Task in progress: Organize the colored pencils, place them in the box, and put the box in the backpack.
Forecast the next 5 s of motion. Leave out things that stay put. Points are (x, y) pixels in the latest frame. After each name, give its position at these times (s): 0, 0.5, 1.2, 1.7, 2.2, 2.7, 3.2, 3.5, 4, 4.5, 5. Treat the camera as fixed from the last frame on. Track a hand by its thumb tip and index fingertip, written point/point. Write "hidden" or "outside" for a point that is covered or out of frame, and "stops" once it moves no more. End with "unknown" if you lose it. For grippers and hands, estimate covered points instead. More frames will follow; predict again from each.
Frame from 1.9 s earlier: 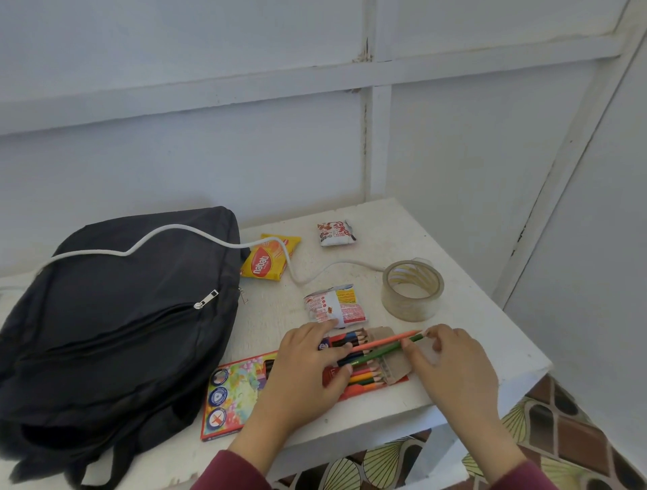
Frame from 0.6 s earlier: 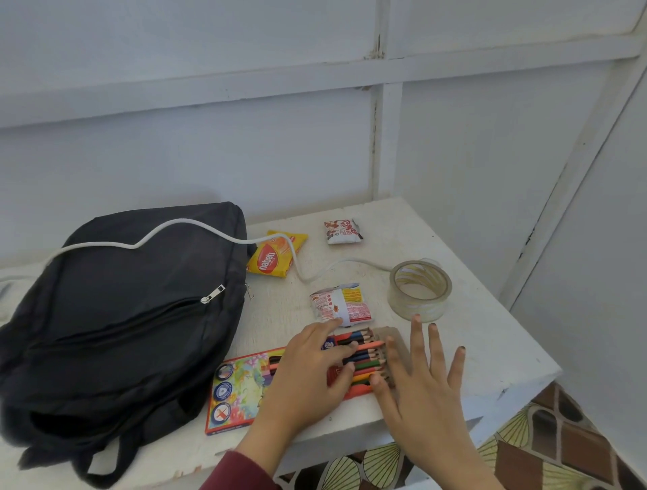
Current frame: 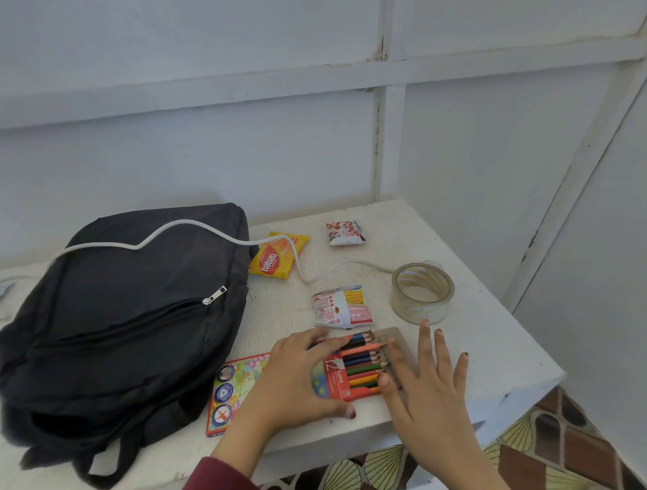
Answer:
red colored pencil box: (288, 383) (293, 385) (309, 390) (311, 393) (302, 393) (304, 390) (303, 389) (274, 386) (259, 381) (248, 383) (235, 395)
bunch of colored pencils: (362, 363) (364, 368) (361, 385) (357, 386) hidden hidden hidden hidden hidden hidden hidden
black backpack: (127, 329) (127, 329) (127, 329) (127, 329) (127, 329) (127, 329) (127, 329) (127, 329) (132, 319) (140, 317) (140, 322)
left hand: (359, 411)/(355, 335) (365, 411)/(359, 348) (339, 433)/(342, 365) (339, 429)/(342, 377) (340, 431)/(342, 373) (342, 426)/(354, 368) (298, 422)/(319, 360) (273, 417)/(300, 379) (125, 434)/(161, 406) (103, 405)/(129, 381) (60, 346)/(90, 341)
right hand: (382, 366)/(391, 341) (388, 372)/(401, 319) (389, 406)/(370, 373) (375, 422)/(357, 363) (364, 439)/(346, 353) (343, 433)/(342, 341) (344, 440)/(358, 341) (298, 456)/(316, 376) (248, 442)/(300, 407) (243, 429)/(290, 391) (134, 356)/(162, 301)

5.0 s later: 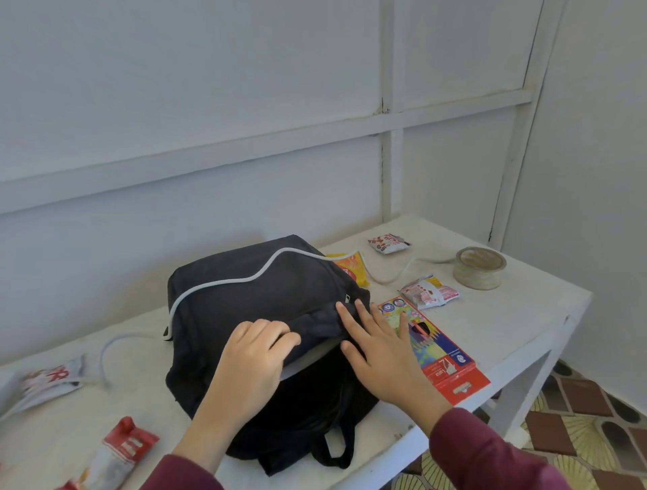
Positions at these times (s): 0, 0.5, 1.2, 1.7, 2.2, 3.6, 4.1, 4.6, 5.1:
red colored pencil box: (431, 349) (431, 349) (420, 339) (410, 336) (396, 329) (308, 293) (306, 290) (305, 296) hidden
black backpack: (271, 343) (271, 342) (272, 346) (272, 345) (277, 345) (284, 343) (286, 349) (278, 347) (259, 344)
left hand: (284, 346)/(293, 342) (276, 364)/(285, 336) (251, 321)/(274, 303) (259, 344)/(271, 296) (245, 283)/(261, 252) (234, 274)/(256, 244) (232, 278)/(253, 246) (257, 293)/(266, 258) (337, 292)/(332, 267)
right hand: (345, 339)/(339, 297) (365, 337)/(359, 298) (395, 384)/(407, 378) (406, 371)/(416, 347) (392, 350)/(401, 326) (281, 335)/(291, 308) (285, 335)/(295, 302) (319, 319)/(313, 300) (473, 309)/(482, 279)

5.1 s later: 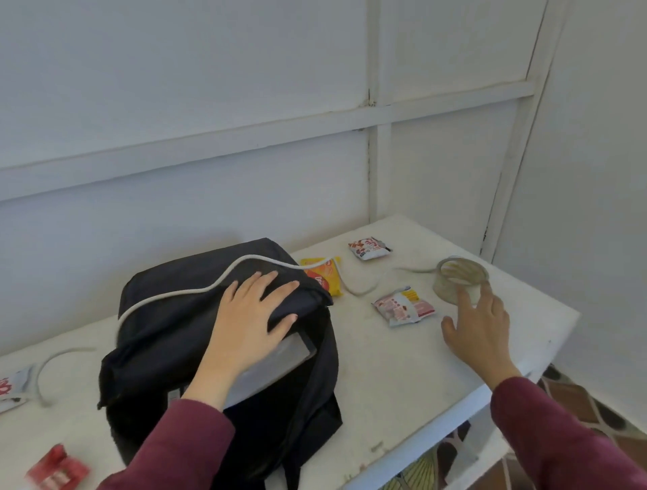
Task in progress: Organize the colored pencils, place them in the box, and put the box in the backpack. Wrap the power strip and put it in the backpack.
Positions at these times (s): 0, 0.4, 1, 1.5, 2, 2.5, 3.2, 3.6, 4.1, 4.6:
black backpack: (220, 359) (215, 360) (236, 363) (243, 351) (245, 351) (257, 351) (223, 322) stops
roll of clear tape: (461, 280) (459, 281) (317, 364) (272, 347) (270, 351) (247, 363) hidden hidden hidden hidden
left hand: (293, 313)/(292, 284) (289, 328)/(289, 294) (220, 355)/(221, 306) (208, 341)/(211, 296) (205, 352)/(210, 305) (119, 414)/(137, 391) outside outside outside outside
right hand: (449, 329)/(461, 296) (469, 299)/(474, 290) (327, 406)/(328, 386) (277, 374)/(280, 356) (280, 376)/(282, 351) (219, 414)/(215, 390) outside outside/(4, 400) outside outside

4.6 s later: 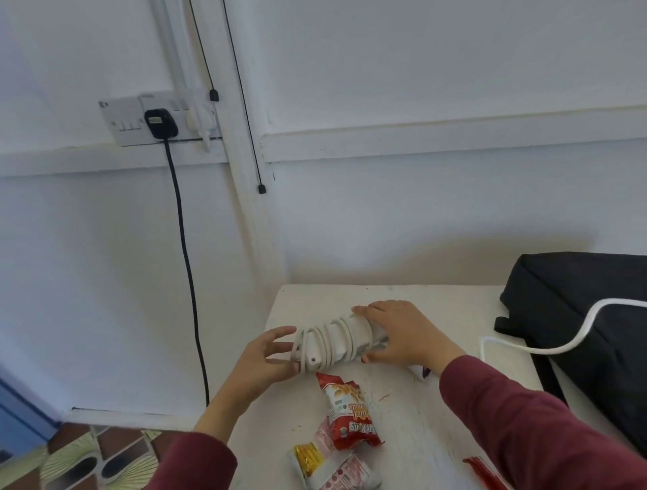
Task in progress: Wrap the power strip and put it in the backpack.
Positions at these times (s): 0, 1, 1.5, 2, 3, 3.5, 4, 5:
white power strip with cord: (337, 341) (341, 341) (348, 337) (344, 311) (372, 261) (469, 321) (569, 327) (599, 296)
left hand: (299, 369)/(298, 330) (336, 365)/(331, 302) (351, 354)/(336, 309) (340, 340)/(328, 307) (375, 293)/(349, 245) (454, 355)/(449, 278) (613, 382)/(633, 303) (635, 344)/(641, 280)
right hand: (356, 352)/(350, 302) (343, 357)/(338, 304) (364, 337)/(354, 304) (366, 333)/(386, 276) (462, 370)/(461, 363) (563, 289)/(583, 311) (598, 266)/(605, 289) outside

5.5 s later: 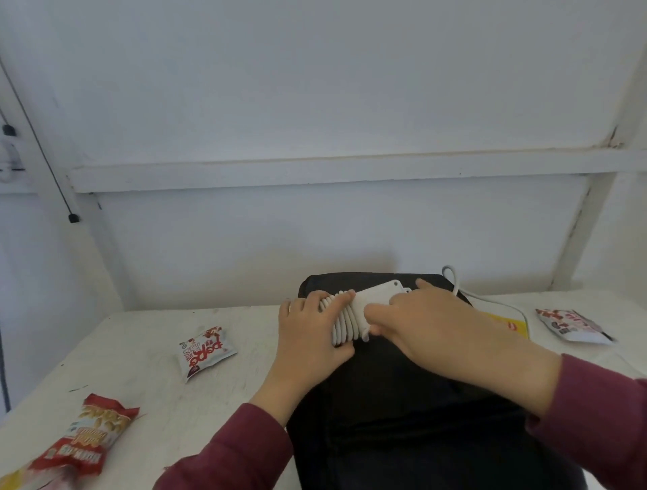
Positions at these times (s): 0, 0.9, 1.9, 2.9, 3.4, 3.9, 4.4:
white power strip with cord: (359, 311) (378, 325) (354, 281) (369, 287) (351, 282) (389, 304) (398, 330)
left hand: (351, 341)/(347, 291) (376, 354)/(368, 293) (364, 304)/(339, 267) (375, 315)/(345, 271) (366, 305)/(331, 273) (390, 332)/(370, 291) (407, 353)/(384, 297)
right hand: (370, 318)/(378, 325) (373, 270)/(397, 280) (369, 327)/(376, 340) (389, 306)/(388, 317) (393, 314)/(411, 318) (380, 333)/(397, 343) (398, 294)/(414, 295)

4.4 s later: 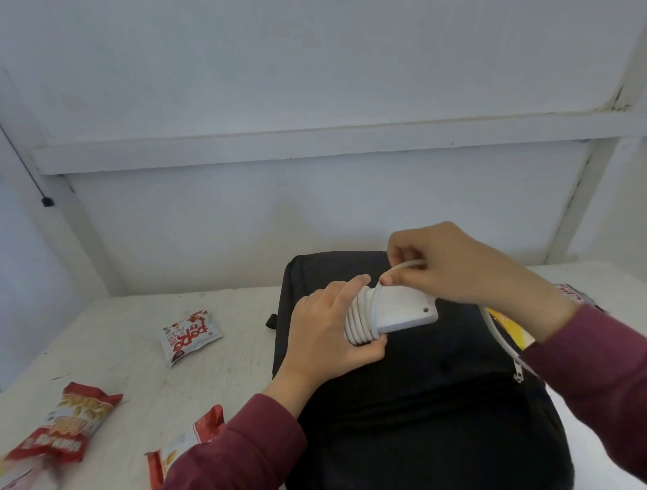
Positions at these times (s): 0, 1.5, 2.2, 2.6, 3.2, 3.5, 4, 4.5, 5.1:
white power strip with cord: (379, 311) (377, 278) (396, 296) (343, 239) (356, 266) (374, 283) (395, 314) (379, 270) (434, 266)
left hand: (390, 334)/(366, 277) (388, 300)/(360, 263) (405, 321)/(384, 261) (364, 256)/(325, 219) (380, 292)/(342, 249) (381, 304)/(361, 264) (405, 339)/(381, 270) (396, 293)/(368, 247) (455, 289)/(420, 242)
right hand: (378, 274)/(396, 274) (365, 342)/(396, 351) (395, 253)/(400, 270) (400, 314)/(401, 317) (409, 313)/(431, 327) (388, 360)/(395, 353) (395, 264)/(400, 269) (431, 314)/(437, 321) (494, 311)/(486, 306)

